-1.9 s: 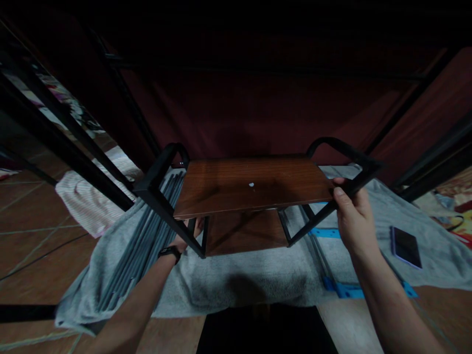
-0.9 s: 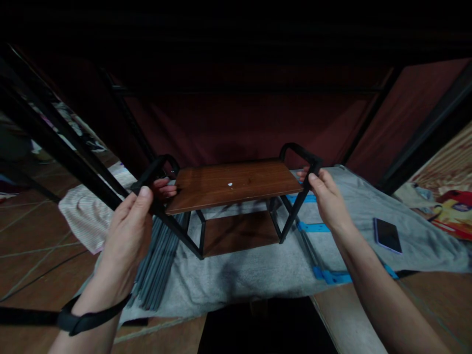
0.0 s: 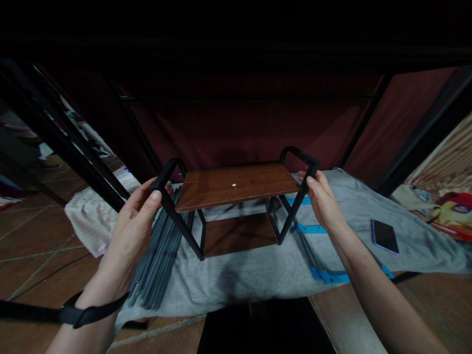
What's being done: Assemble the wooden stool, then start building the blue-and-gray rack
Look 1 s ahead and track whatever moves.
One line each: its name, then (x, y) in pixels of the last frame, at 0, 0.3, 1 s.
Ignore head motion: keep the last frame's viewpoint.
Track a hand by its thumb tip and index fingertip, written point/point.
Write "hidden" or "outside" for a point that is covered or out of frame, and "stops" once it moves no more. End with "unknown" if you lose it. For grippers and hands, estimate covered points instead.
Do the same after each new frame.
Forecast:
left hand: (160, 193)/(161, 180) (164, 193)/(157, 177) (182, 192)/(178, 183)

